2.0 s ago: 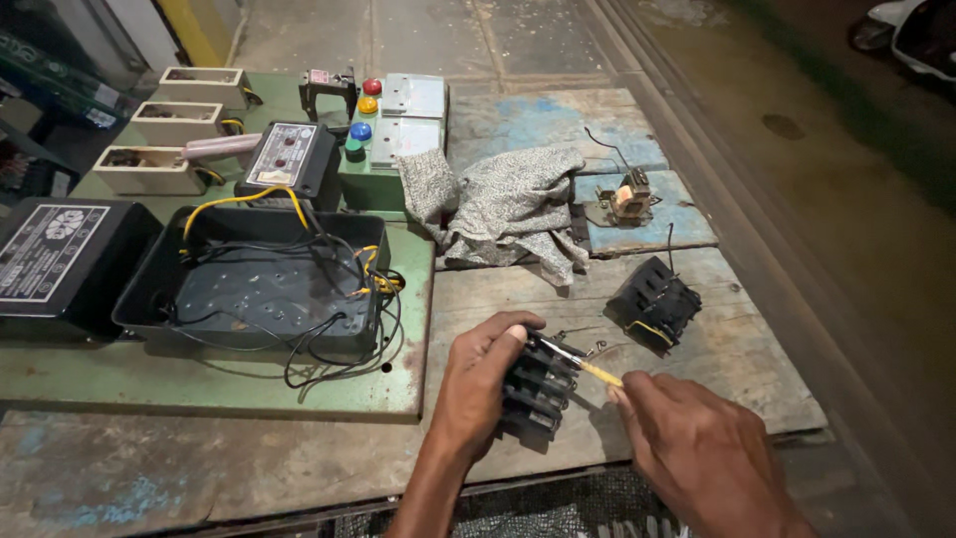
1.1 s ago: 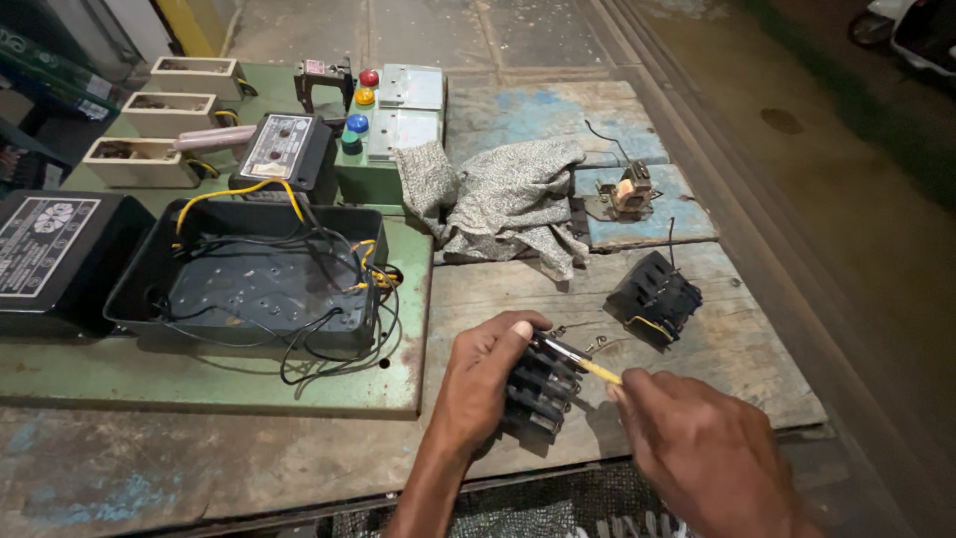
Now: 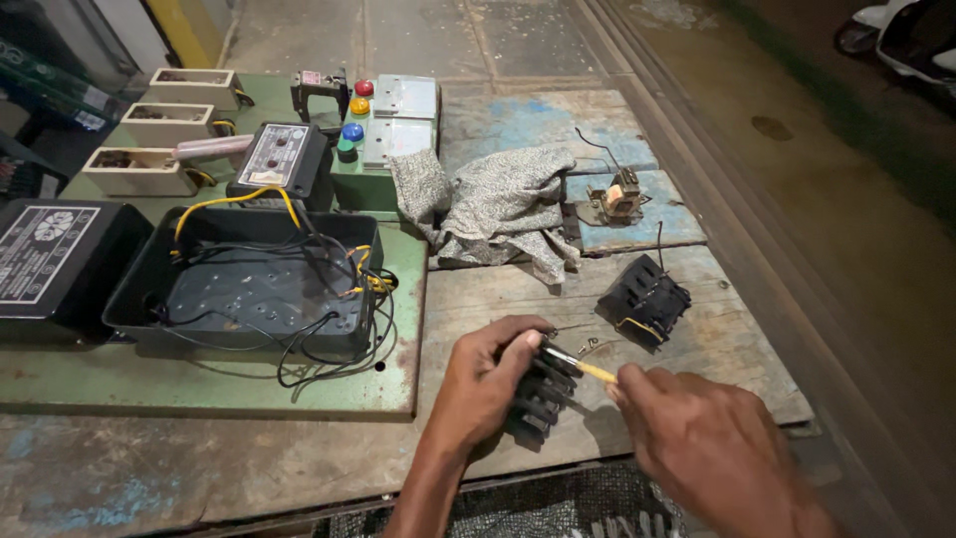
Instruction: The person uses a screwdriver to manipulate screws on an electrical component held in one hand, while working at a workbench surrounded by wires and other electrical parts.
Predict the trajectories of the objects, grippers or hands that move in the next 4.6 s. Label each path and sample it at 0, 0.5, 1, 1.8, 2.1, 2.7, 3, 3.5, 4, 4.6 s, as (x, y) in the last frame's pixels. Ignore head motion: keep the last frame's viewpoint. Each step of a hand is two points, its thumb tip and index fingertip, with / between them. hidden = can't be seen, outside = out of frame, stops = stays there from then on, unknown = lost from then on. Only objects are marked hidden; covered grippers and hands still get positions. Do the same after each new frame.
black contactor terminal block: (538, 389) (540, 387) (539, 387) (537, 392) (537, 386) (536, 382) (540, 376) (538, 371) (532, 371) (530, 365)
green-handled screwdriver with yellow shaft: (615, 381) (622, 375) (618, 369) (619, 372) (622, 381) (607, 395) (600, 404) (596, 403) (596, 399) (591, 382)
left hand: (534, 335)/(550, 332) (526, 325)/(551, 336) (534, 327)/(551, 336) (533, 331)/(548, 340) (524, 326)/(547, 339) (514, 339)/(542, 338) (524, 340)/(543, 330) (525, 338)/(537, 319) (520, 335)/(532, 318) (516, 326)/(529, 313)
right hand: (620, 395)/(638, 399) (624, 387)/(635, 400) (619, 386)/(640, 381) (613, 386)/(636, 391) (625, 398)/(644, 403) (609, 409)/(621, 401) (602, 419)/(614, 424) (585, 413)/(601, 409) (587, 406)/(598, 404) (589, 409)/(594, 373)

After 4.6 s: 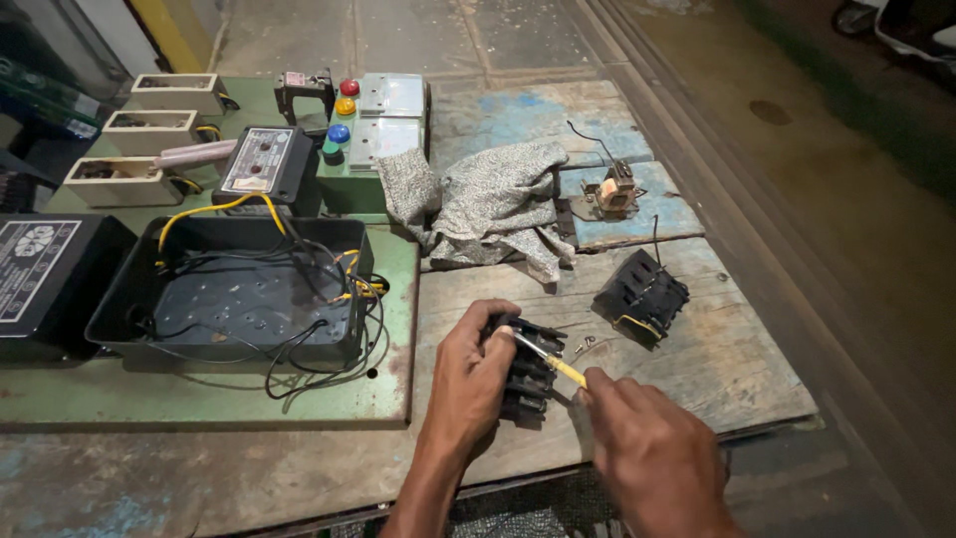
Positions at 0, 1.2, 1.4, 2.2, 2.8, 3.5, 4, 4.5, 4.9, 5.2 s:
green-handled screwdriver with yellow shaft: (587, 383) (600, 377) (606, 372) (617, 354) (626, 369) (578, 331) (578, 328) stops
left hand: (509, 328)/(522, 314) (512, 329)/(528, 319) (515, 334)/(531, 321) (531, 343)/(539, 322) (524, 347)/(540, 322) (523, 350)/(538, 313) (531, 346)/(530, 305) (535, 348)/(523, 299) (539, 346)/(527, 300) (537, 346)/(533, 297)
right hand: (586, 411)/(591, 374) (608, 405)/(603, 367) (619, 385)/(595, 370) (602, 363)/(634, 371) (609, 376)/(634, 381) (547, 343)/(551, 319) (554, 340)/(553, 333) stops

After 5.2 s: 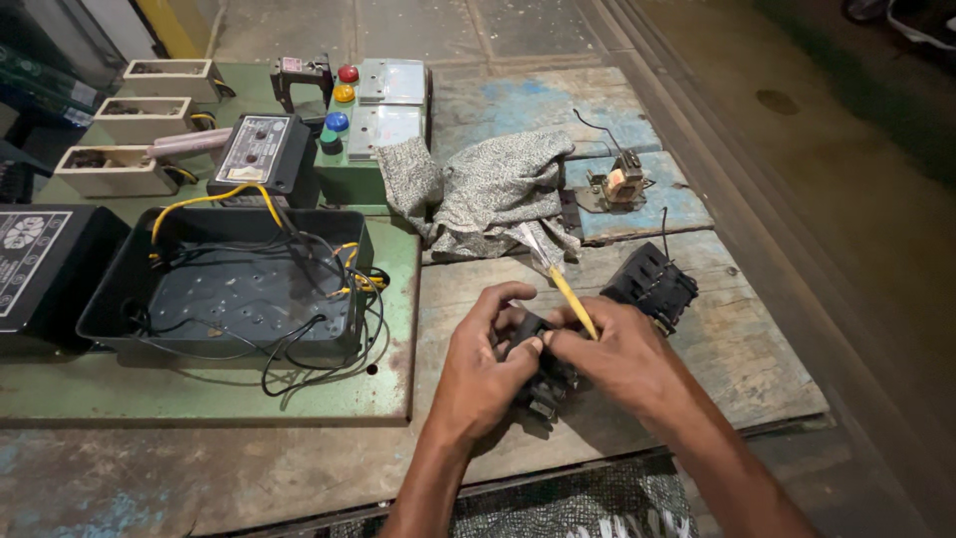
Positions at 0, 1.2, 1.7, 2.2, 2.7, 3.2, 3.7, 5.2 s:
black contactor terminal block: (544, 369) (543, 375) (546, 378) (551, 388) (533, 371) (522, 365) (477, 330) (521, 339)
green-handled screwdriver with yellow shaft: (586, 320) (632, 364) (631, 365) (630, 367) (605, 340) (603, 360) (626, 351) (619, 346)
left hand: (542, 344)/(537, 293) (531, 342)/(538, 314) (540, 346)/(550, 315) (546, 355)/(563, 329) (525, 334)/(536, 313) (516, 333)/(530, 306) (461, 310)/(454, 278) (486, 318)/(498, 277)
right hand: (554, 336)/(552, 327) (635, 374)/(633, 356) (637, 373)/(659, 389) (624, 371)/(645, 375) (594, 345)/(611, 352) (564, 367)/(565, 334) (591, 362)/(599, 359) (586, 382)/(605, 286)

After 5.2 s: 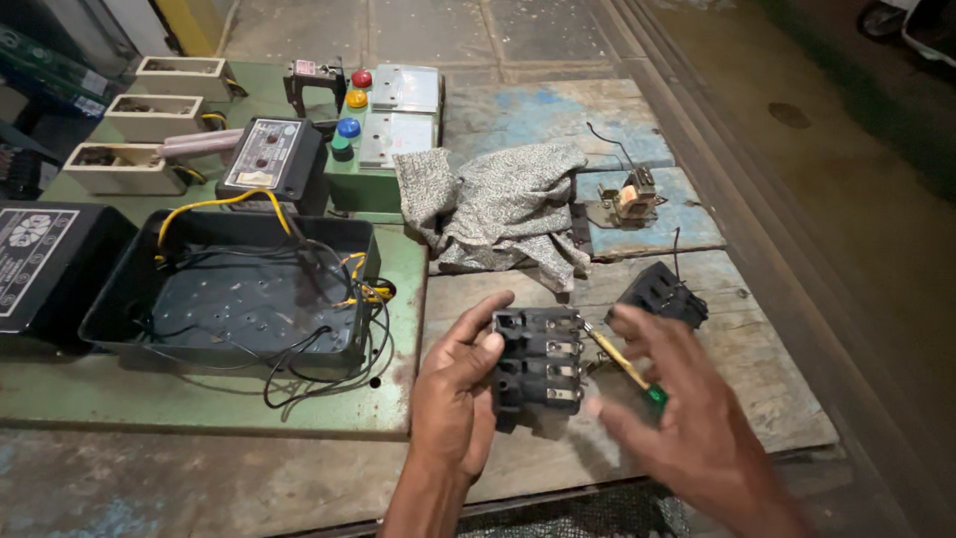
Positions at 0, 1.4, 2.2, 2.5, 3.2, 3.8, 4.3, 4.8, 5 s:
black contactor terminal block: (535, 360) (561, 371) (446, 335) (417, 357) (425, 366) (456, 368) (444, 374) (436, 384) (453, 387)
green-handled screwdriver with yellow shaft: (635, 374) (635, 374) (631, 401) (510, 398) (613, 367) (593, 376) (551, 388) (508, 346) (528, 344)
left hand: (500, 337)/(513, 295) (565, 433)/(533, 304) (471, 375)/(423, 302) (442, 402)/(384, 327) (451, 407)/(388, 330) (483, 410)/(426, 332) (468, 420)/(417, 339) (474, 427)/(392, 353) (491, 430)/(415, 345)
right hand: (600, 406)/(622, 308) (581, 436)/(587, 298) (621, 402)/(626, 379) (464, 426)/(520, 397) (585, 375)/(609, 375) (572, 395)/(589, 381) (522, 399)/(539, 377) (499, 368)/(525, 354) (511, 359)/(542, 355)

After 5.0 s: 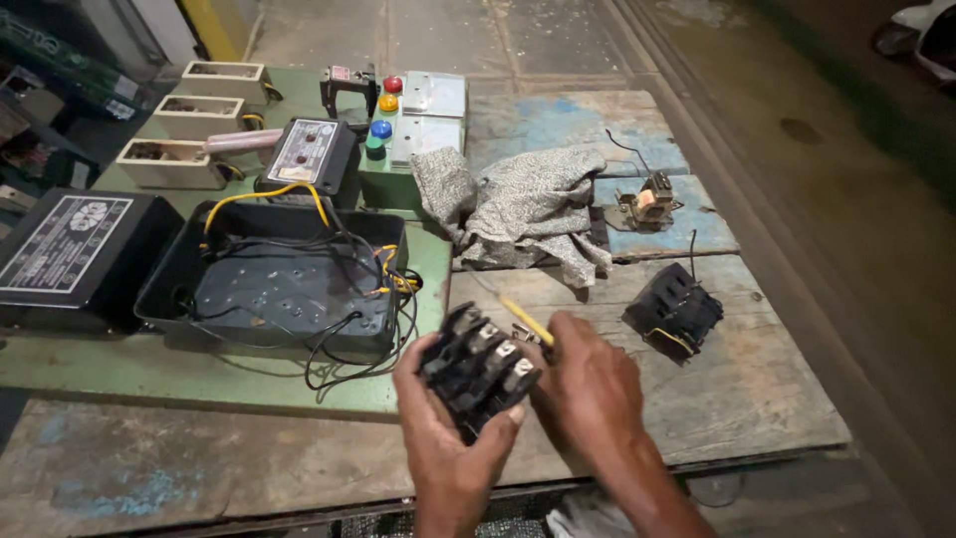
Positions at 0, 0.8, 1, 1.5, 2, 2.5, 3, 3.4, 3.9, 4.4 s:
black contactor terminal block: (476, 371) (556, 381) (562, 375) (525, 352) (506, 324) (509, 324) (513, 333) (519, 338) stops
green-handled screwdriver with yellow shaft: (545, 335) (606, 366) (611, 359) (612, 371) (601, 397) (609, 389) (600, 367) (590, 360) (581, 370) (566, 355)
left hand: (512, 411)/(440, 332) (571, 430)/(526, 329) (570, 433)/(529, 329) (525, 369)/(529, 330) (514, 331)/(492, 302) (518, 339)/(499, 312) (524, 342)/(508, 322) (526, 350)/(510, 328) stops
right hand: (528, 351)/(557, 348) (593, 403)/(580, 371) (584, 402)/(580, 374) (623, 389)/(592, 367) (634, 442)/(640, 398) (650, 432)/(641, 383) (645, 404)/(648, 365) (656, 346)/(677, 321) (744, 356)/(681, 377) (678, 320)/(626, 373)

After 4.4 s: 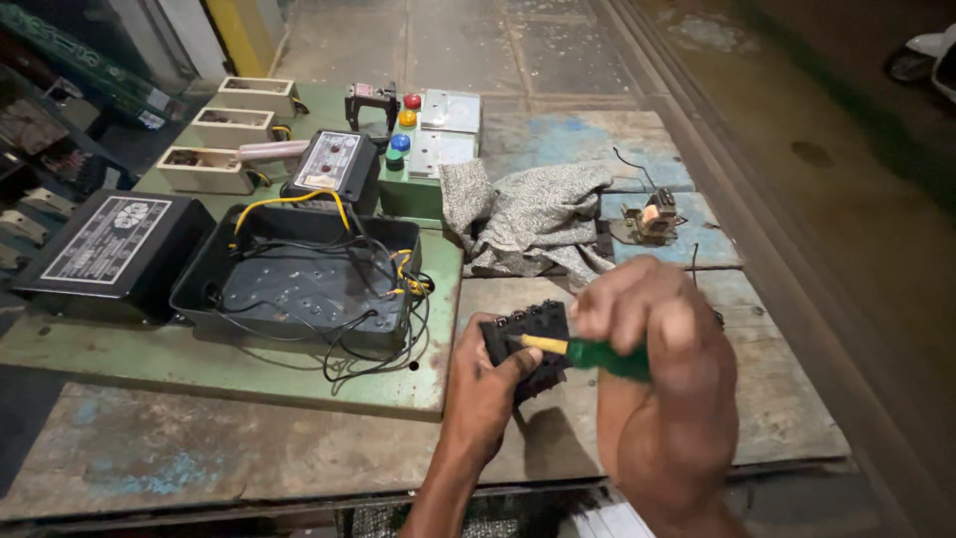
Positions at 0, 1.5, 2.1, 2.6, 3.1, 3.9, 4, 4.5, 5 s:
black contactor terminal block: (526, 345) (526, 392) (515, 375) (516, 380) (522, 383) (532, 392) stops
green-handled screwdriver with yellow shaft: (572, 350) (747, 342) (697, 317) (677, 307) (651, 292) (638, 310) (648, 315) (640, 334) (646, 346)
left hand: (536, 357)/(520, 337) (540, 419)/(516, 353) (550, 429)/(514, 358) (557, 425)/(508, 343) (558, 426)/(499, 321) (549, 421)/(489, 329) (550, 411)/(493, 343) (552, 401)/(493, 359) (556, 402)/(499, 366)
right hand: (677, 318)/(629, 369) (914, 276)/(873, 320) (866, 230)/(806, 269) (836, 231)/(793, 293) (802, 213)/(759, 278) (828, 243)/(750, 295) (844, 253)/(760, 305) (841, 277)/(754, 335) (849, 289)/(766, 357)

